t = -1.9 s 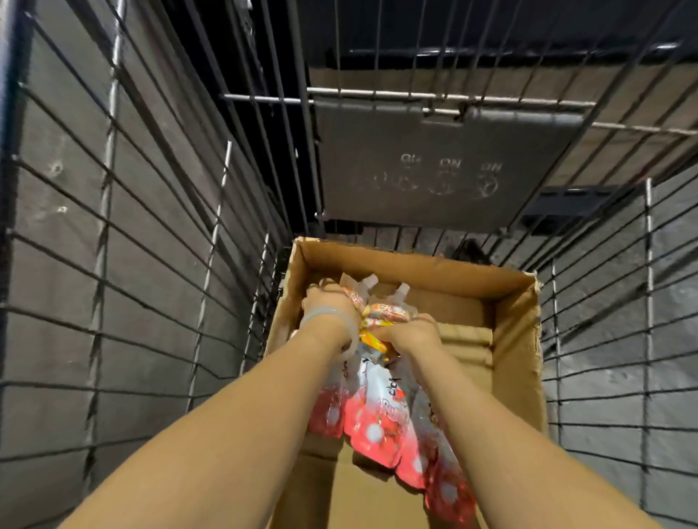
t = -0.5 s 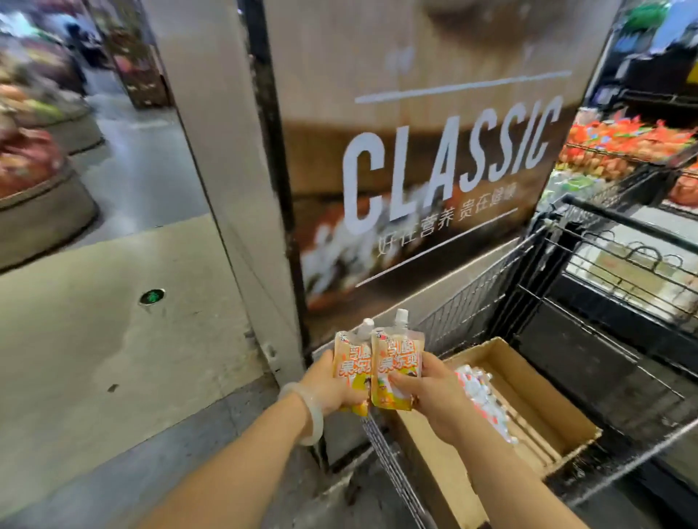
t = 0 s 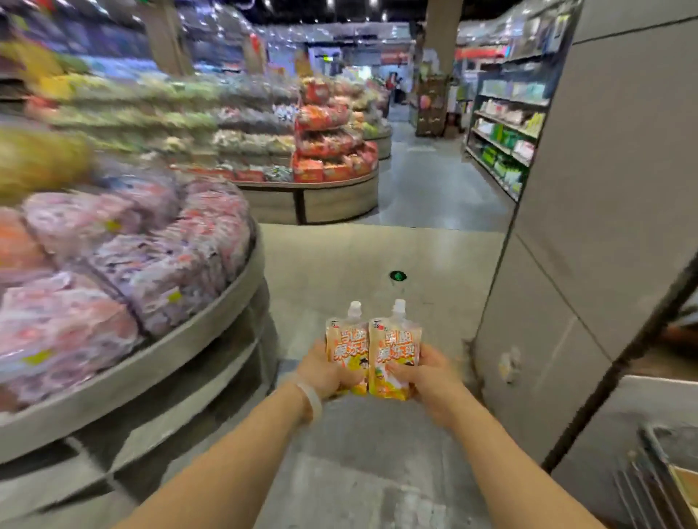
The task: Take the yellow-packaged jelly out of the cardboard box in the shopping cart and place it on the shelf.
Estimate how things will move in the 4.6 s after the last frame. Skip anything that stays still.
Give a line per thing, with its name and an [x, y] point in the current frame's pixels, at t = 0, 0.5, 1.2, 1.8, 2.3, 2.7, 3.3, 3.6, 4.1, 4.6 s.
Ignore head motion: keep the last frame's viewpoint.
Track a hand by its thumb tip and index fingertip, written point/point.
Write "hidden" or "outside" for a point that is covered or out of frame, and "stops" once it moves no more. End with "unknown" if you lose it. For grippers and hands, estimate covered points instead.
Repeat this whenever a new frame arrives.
yellow jelly pouch: [347, 353] outside outside outside outside outside outside hidden hidden hidden
yellow jelly pouch: [394, 357] outside outside outside outside outside outside hidden hidden hidden
left hand: [366, 383]/[361, 347] outside outside outside outside outside outside outside outside outside
right hand: [384, 371]/[384, 350] outside outside outside outside outside outside outside outside outside

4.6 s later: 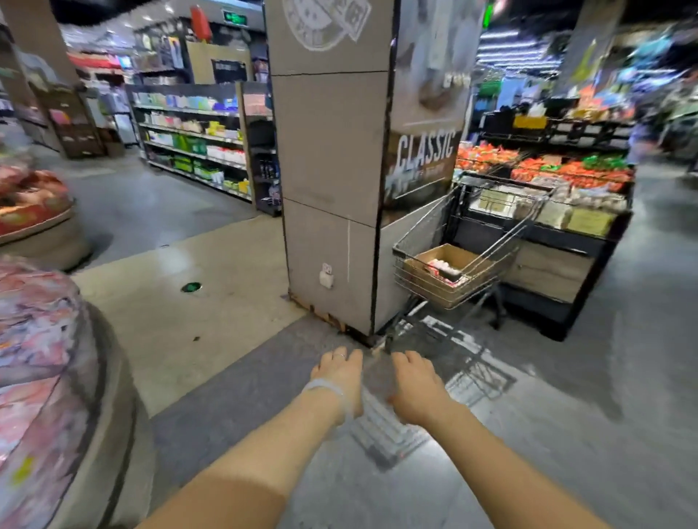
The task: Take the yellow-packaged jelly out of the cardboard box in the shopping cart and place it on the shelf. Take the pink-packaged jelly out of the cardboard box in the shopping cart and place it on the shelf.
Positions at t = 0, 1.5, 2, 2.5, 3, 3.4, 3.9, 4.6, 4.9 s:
pink jelly pouch: hidden hidden [452, 253] [454, 270] [447, 268] [446, 242] [429, 227] [355, 250] [335, 318]
pink jelly pouch: hidden hidden [463, 266] [462, 291] [455, 278] [457, 251] [443, 229] [363, 244] [334, 300]
left hand: [360, 404]/[358, 350] [439, 236]/[439, 228] [441, 256]/[443, 255] [453, 273]/[450, 272] [445, 273]/[443, 273] [445, 248]/[447, 246] [433, 233]/[428, 231] [361, 262]/[348, 257] [341, 335]/[313, 334]
right hand: [384, 391]/[393, 357] [453, 235]/[457, 231] [454, 264]/[456, 269] [457, 287]/[467, 295] [452, 279]/[457, 279] [453, 252]/[457, 250] [443, 232]/[440, 229] [365, 255]/[357, 247] [336, 316]/[318, 309]

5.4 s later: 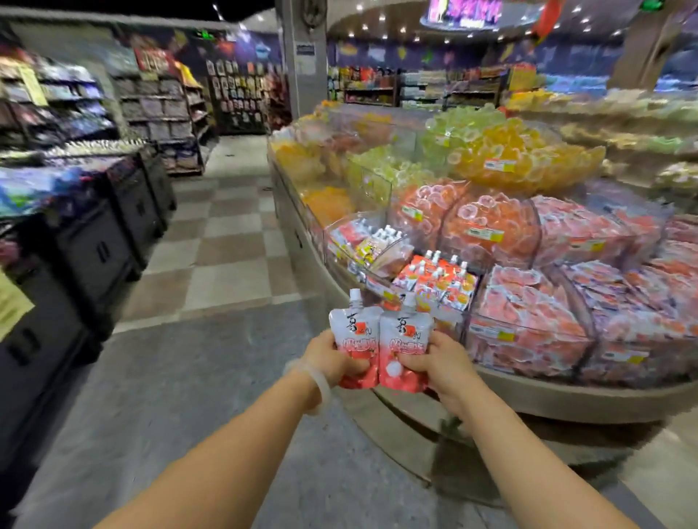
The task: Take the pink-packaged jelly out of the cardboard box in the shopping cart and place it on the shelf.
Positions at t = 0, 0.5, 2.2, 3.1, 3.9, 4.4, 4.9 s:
pink jelly pouch: [356, 346] [283, 263] [333, 218] [335, 214] hidden hidden hidden
pink jelly pouch: [404, 350] [316, 267] [340, 219] [337, 221] hidden hidden hidden
left hand: [363, 370]/[364, 342] [290, 285]/[290, 269] [333, 218]/[335, 223] [330, 223]/[345, 221] [296, 260]/[319, 257] [274, 354]/[300, 366] outside
right hand: [399, 365]/[400, 341] [315, 279]/[314, 267] [345, 223]/[344, 220] [336, 222]/[345, 224] [296, 268]/[311, 274] [262, 365]/[268, 388] outside

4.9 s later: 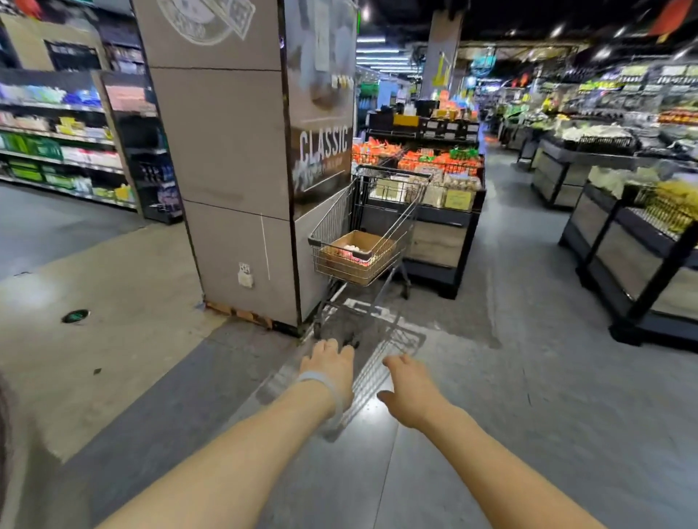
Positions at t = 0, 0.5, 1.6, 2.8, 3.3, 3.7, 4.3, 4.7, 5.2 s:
pink jelly pouch: hidden hidden hidden [353, 255] [348, 238] [348, 218] [314, 222] [252, 248] [123, 397]
pink jelly pouch: hidden hidden [361, 219] [367, 264] [359, 246] [361, 225] [327, 217] [263, 243] [127, 365]
left hand: [347, 385]/[346, 351] [352, 273]/[347, 259] [344, 221]/[343, 219] [352, 255]/[348, 256] [350, 241]/[349, 237] [351, 219]/[351, 218] [315, 224]/[313, 224] [256, 253]/[254, 251] [131, 412]/[120, 399]
right hand: [377, 390]/[385, 363] [375, 268]/[376, 261] [356, 222]/[360, 221] [361, 260]/[366, 271] [355, 246]/[358, 246] [360, 224]/[360, 224] [326, 216]/[323, 218] [263, 244]/[259, 244] [124, 374]/[107, 380]

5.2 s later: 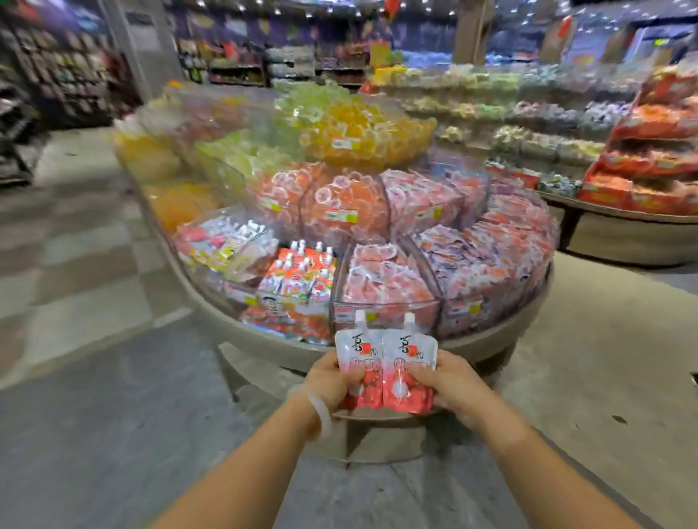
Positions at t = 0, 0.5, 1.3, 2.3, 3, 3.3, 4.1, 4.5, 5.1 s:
pink jelly pouch: [360, 366] [175, 273] [101, 216] [202, 227] [207, 234] [199, 229] hidden hidden hidden
pink jelly pouch: [409, 370] [216, 263] [136, 221] [211, 236] [209, 237] [200, 233] hidden hidden hidden
left hand: [361, 381]/[368, 367] [184, 281]/[187, 271] [113, 217]/[111, 222] [205, 227]/[213, 226] [202, 238]/[219, 232] [200, 226]/[219, 221] [124, 331]/[161, 321] [116, 519]/outside outside
right hand: [404, 370]/[400, 358] [216, 267]/[210, 259] [133, 222]/[135, 221] [210, 234]/[216, 240] [201, 243]/[221, 233] [199, 229]/[211, 229] [108, 354]/[124, 361] outside unknown

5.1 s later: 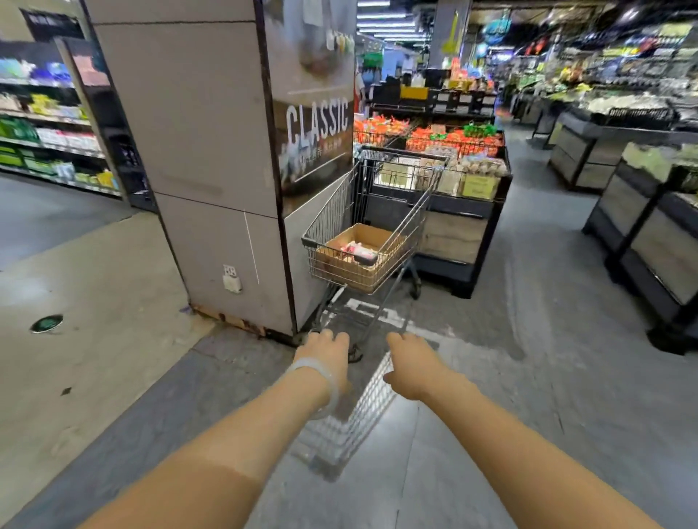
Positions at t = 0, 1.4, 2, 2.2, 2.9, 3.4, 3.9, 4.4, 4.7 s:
pink jelly pouch: hidden [347, 251] [347, 251] [346, 253] [349, 261] [349, 231] [318, 222] [228, 282] [109, 433]
pink jelly pouch: hidden [367, 257] [367, 257] [368, 257] [366, 264] [365, 233] [336, 215] [246, 263] [137, 374]
left hand: [347, 378]/[341, 341] [347, 221]/[344, 218] [350, 249]/[347, 243] [353, 250]/[348, 249] [352, 255]/[348, 255] [353, 227]/[354, 224] [334, 213]/[324, 214] [257, 265]/[238, 261] [169, 387]/[117, 405]
right hand: [393, 371]/[391, 348] [365, 223]/[366, 220] [364, 247]/[365, 251] [365, 252]/[367, 250] [359, 255]/[364, 258] [362, 227]/[362, 226] [337, 209]/[335, 209] [254, 258]/[247, 253] [158, 372]/[144, 368]

